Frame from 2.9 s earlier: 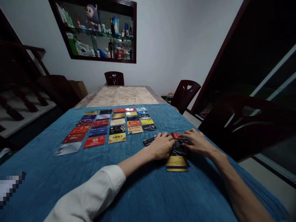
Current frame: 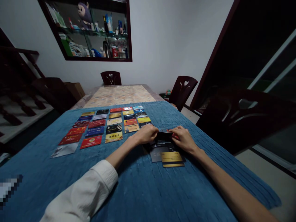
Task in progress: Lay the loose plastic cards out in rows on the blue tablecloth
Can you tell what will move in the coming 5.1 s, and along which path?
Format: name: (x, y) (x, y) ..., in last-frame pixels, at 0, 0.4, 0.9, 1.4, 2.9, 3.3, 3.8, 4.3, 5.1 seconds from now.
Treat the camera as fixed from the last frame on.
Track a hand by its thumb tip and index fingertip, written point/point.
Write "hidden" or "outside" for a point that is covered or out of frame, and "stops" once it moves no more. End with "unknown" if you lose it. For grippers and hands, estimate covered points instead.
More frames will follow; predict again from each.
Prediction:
black card with white lettering: (164, 135) (164, 132) (158, 134) (145, 134) (130, 142) (131, 141) (130, 141) (130, 138) (124, 133)
left hand: (155, 133)/(155, 138) (154, 133)/(155, 137) (150, 137)/(153, 140) (145, 136)/(147, 138) (126, 143)/(129, 140) (126, 142)/(129, 140) (126, 142)/(128, 139) (126, 144)/(129, 133) (121, 140)/(124, 128)
right hand: (171, 135)/(167, 133) (172, 133)/(169, 133) (163, 132)/(161, 132) (147, 134)/(145, 134) (140, 139)/(134, 136) (138, 143)/(134, 135) (140, 140)/(135, 135) (141, 139)/(137, 132) (136, 134)/(130, 126)

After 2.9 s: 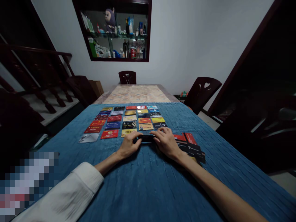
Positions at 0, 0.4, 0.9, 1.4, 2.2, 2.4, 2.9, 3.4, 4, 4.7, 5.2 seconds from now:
black card with white lettering: (146, 138) (146, 137) (145, 137) (145, 134) (138, 129) (136, 126) (127, 117) (121, 108) (118, 105) (119, 107) (118, 108)
left hand: (141, 139)/(144, 137) (140, 138)/(143, 136) (141, 138)/(143, 135) (140, 139)/(145, 130) (136, 136)/(140, 125) (132, 133)/(136, 123) (124, 125)/(128, 115) (117, 115)/(121, 108) (113, 111)/(117, 107) (113, 112)/(118, 109) (114, 113)/(119, 110)
right hand: (154, 137)/(148, 133) (152, 140)/(148, 132) (154, 138)/(150, 132) (155, 137)/(151, 130) (151, 131)/(145, 124) (148, 129)/(142, 122) (138, 122)/(134, 115) (129, 113)/(127, 108) (124, 109)/(122, 106) (124, 110)/(122, 108) (124, 110)/(123, 110)

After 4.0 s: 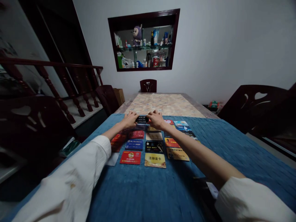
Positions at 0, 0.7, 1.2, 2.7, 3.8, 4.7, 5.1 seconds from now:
black card with white lettering: (243, 209) (243, 209) (243, 209) (243, 209) (220, 215) (232, 221) (237, 217)
pile of assorted plastic cards: (212, 192) (212, 192) (212, 192) (238, 207) (217, 211) (203, 215) (193, 219)
left hand: (135, 123)/(140, 118) (135, 123)/(140, 119) (136, 124)/(140, 121) outside/(223, 192) outside/(209, 198) (233, 213)/(230, 191) (217, 217)/(208, 195)
right hand: (148, 123)/(145, 119) (146, 122)/(144, 119) (146, 122)/(145, 121) (245, 182)/(245, 172) (227, 212)/(204, 175) outside/(228, 208) outside/(211, 198)

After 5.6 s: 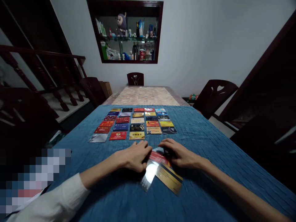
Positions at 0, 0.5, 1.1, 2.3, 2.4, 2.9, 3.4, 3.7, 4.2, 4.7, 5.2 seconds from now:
black card with white lettering: (169, 152) (172, 151) (172, 154) (173, 146) (174, 146) (174, 142) (175, 143) (174, 144) (171, 142) (168, 142) (168, 140)
left hand: (147, 164)/(150, 157) (165, 157)/(164, 150) (168, 160)/(165, 153) (163, 145)/(167, 148) (162, 144)/(166, 148) (162, 145)/(166, 148) (166, 142)/(170, 141) (169, 143)/(172, 143) (162, 142)/(168, 141) (159, 141)/(165, 141) (158, 139)/(164, 138)
right hand: (173, 159)/(157, 148) (178, 158)/(170, 145) (176, 159)/(170, 150) (179, 149)/(175, 150) (180, 149)/(175, 149) (180, 143)/(177, 142) (179, 142)/(177, 139) (177, 144)/(174, 142) (177, 144)/(172, 140) (174, 147)/(169, 138) (174, 144)/(171, 134)

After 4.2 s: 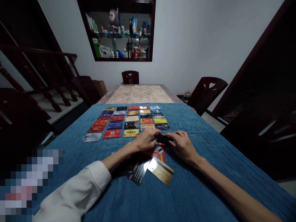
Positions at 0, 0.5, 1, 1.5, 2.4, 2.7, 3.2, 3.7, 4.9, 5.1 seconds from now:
black card with white lettering: (163, 138) (160, 138) (160, 137) (157, 134) (140, 120) (132, 114) (124, 108) (122, 106) stops
left hand: (155, 139)/(161, 137) (152, 138)/(158, 138) (151, 136)/(157, 134) (150, 139)/(158, 129) (134, 127)/(139, 119) (127, 120)/(131, 115) (121, 113)/(124, 108) (118, 110)/(121, 107) unknown
right hand: (169, 140)/(164, 136) (167, 142)/(162, 134) (166, 140)/(163, 131) (163, 139)/(161, 129) (146, 127)/(143, 117) (138, 120)/(136, 112) (130, 112)/(129, 107) (127, 109)/(125, 106) (127, 110)/(125, 109) (127, 110)/(125, 109)

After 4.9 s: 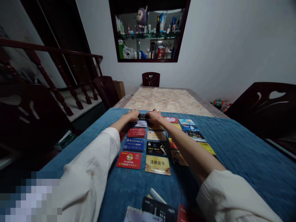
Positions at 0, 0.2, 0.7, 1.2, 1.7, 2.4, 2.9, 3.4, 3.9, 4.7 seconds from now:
gold card with black stripe: outside outside outside outside outside outside outside outside outside (210, 202)
right hand: (148, 119)/(145, 117) (148, 119)/(145, 117) (150, 119)/(147, 116) (160, 121)/(159, 121) (181, 146)/(180, 146) (221, 220)/(215, 214) outside outside outside outside

